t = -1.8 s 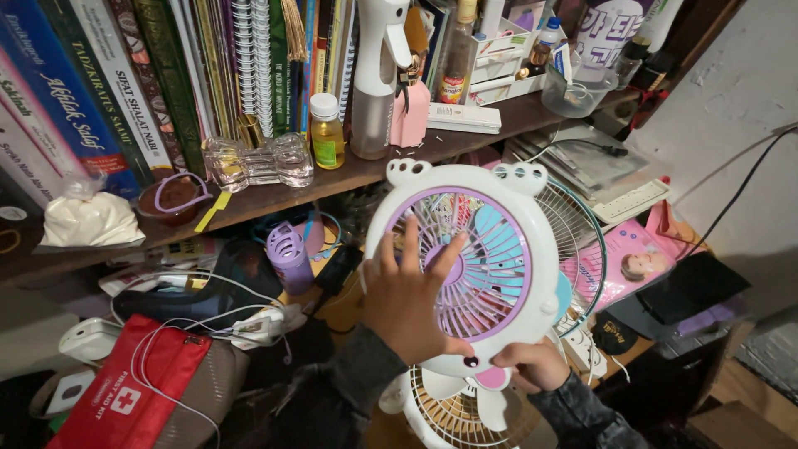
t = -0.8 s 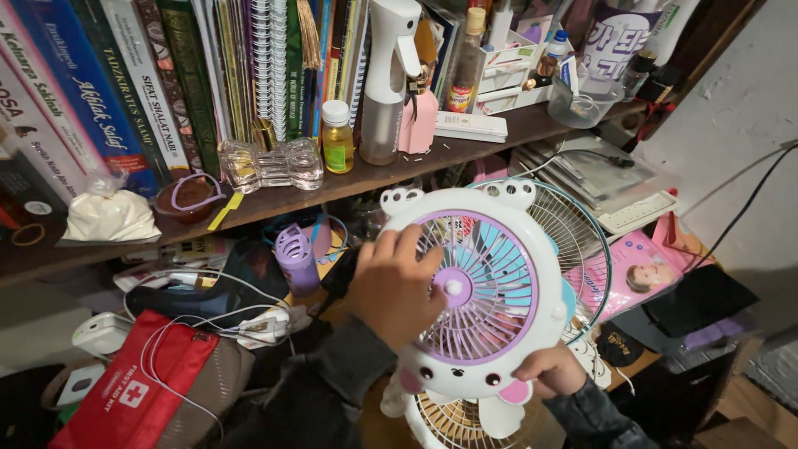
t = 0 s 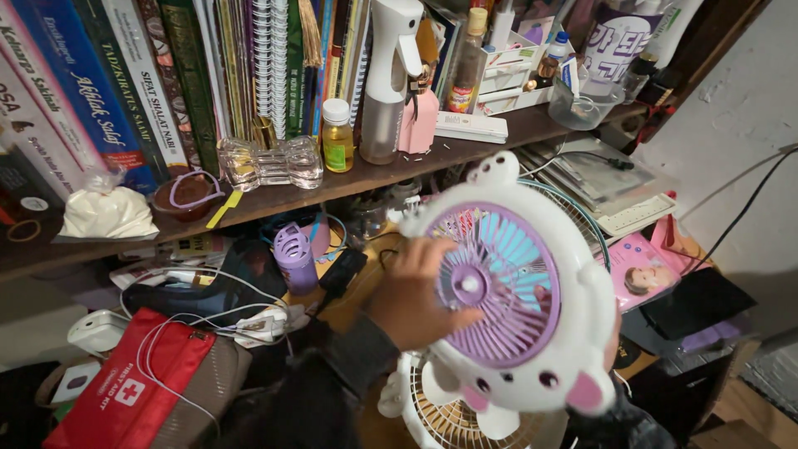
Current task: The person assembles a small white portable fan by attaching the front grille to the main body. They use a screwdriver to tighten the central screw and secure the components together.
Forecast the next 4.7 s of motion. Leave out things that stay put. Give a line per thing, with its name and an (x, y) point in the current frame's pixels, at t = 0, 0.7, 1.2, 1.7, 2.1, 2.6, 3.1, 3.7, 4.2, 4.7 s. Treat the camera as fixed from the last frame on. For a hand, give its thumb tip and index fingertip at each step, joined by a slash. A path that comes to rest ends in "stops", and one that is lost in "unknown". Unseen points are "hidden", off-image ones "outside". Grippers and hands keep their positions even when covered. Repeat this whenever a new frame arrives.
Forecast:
white bear-shaped fan front cover: (509, 289) (487, 333) (470, 284) (466, 309) (469, 308) (466, 311) (521, 250) (518, 254) (508, 268) (508, 268)
round purple fan grille: (484, 286) (457, 329) (465, 281) (465, 300) (467, 298) (426, 271) (385, 305) stops
white fan body with blades: (474, 412) (474, 412) (474, 412) (474, 412) (474, 412) (474, 412) (474, 412) (497, 391) (493, 408) (457, 384)
small dark screwdriver: hidden hidden (501, 261) (512, 261) (521, 260) (531, 260) (540, 267) (548, 272) (606, 325) (537, 386)
left hand: (475, 320)/(453, 248) (485, 298)/(482, 252) (430, 273)/(416, 239) (416, 276)/(411, 250) (451, 296)/(408, 239) (440, 268)/(412, 226) (381, 262)/(373, 252) (417, 349)/(412, 327) (405, 343)/(409, 329) (368, 345)/(364, 328)
right hand: (569, 343)/(537, 302) (477, 307)/(470, 290) (475, 257)/(487, 264) (501, 284)/(538, 242) (489, 297)/(537, 250) (512, 267)/(530, 245) (584, 252)/(582, 260) (568, 271)/(554, 289) (581, 320)/(585, 316) (515, 397)/(509, 373)

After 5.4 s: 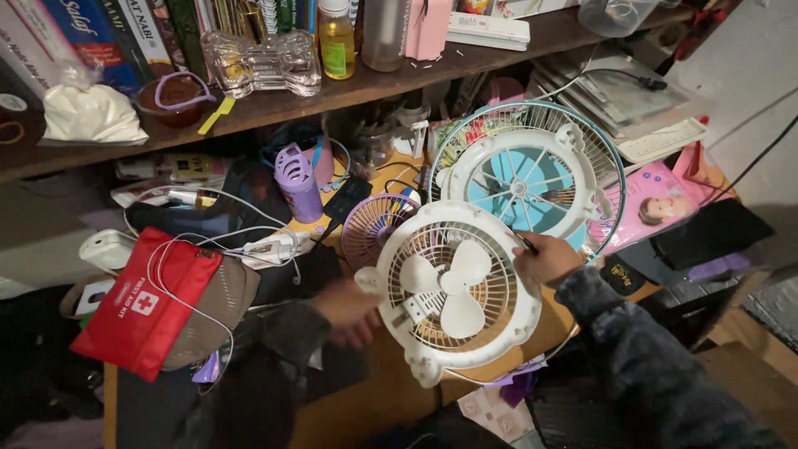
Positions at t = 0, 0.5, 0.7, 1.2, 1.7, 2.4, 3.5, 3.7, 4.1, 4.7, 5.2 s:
white fan body with blades: (454, 287) (457, 287) (467, 284) (474, 304) (447, 299) (464, 292) stops
small dark screwdriver: (527, 244) (518, 233) (520, 214) (510, 225) (499, 236) (503, 327) (494, 326) (493, 326) hidden hidden hidden
left hand: (382, 299)/(373, 325) (392, 255)/(392, 234) (396, 265)/(397, 244) (405, 307)/(401, 244) (396, 292)/(387, 255) (467, 339)/(489, 299) (459, 344)/(483, 307) (458, 344)/(479, 307) (461, 324)/(465, 307) (452, 318)/(465, 306) (456, 320)/(472, 303)
right hand: (514, 254)/(515, 236) (508, 236)/(505, 219) (508, 219)/(509, 208) (467, 227)/(450, 217) (495, 250)/(486, 225) (517, 337)/(513, 327) (505, 334)/(504, 324) (504, 337)/(499, 323) (510, 337)/(499, 321) (503, 331)/(497, 315) (494, 330)/(504, 325)

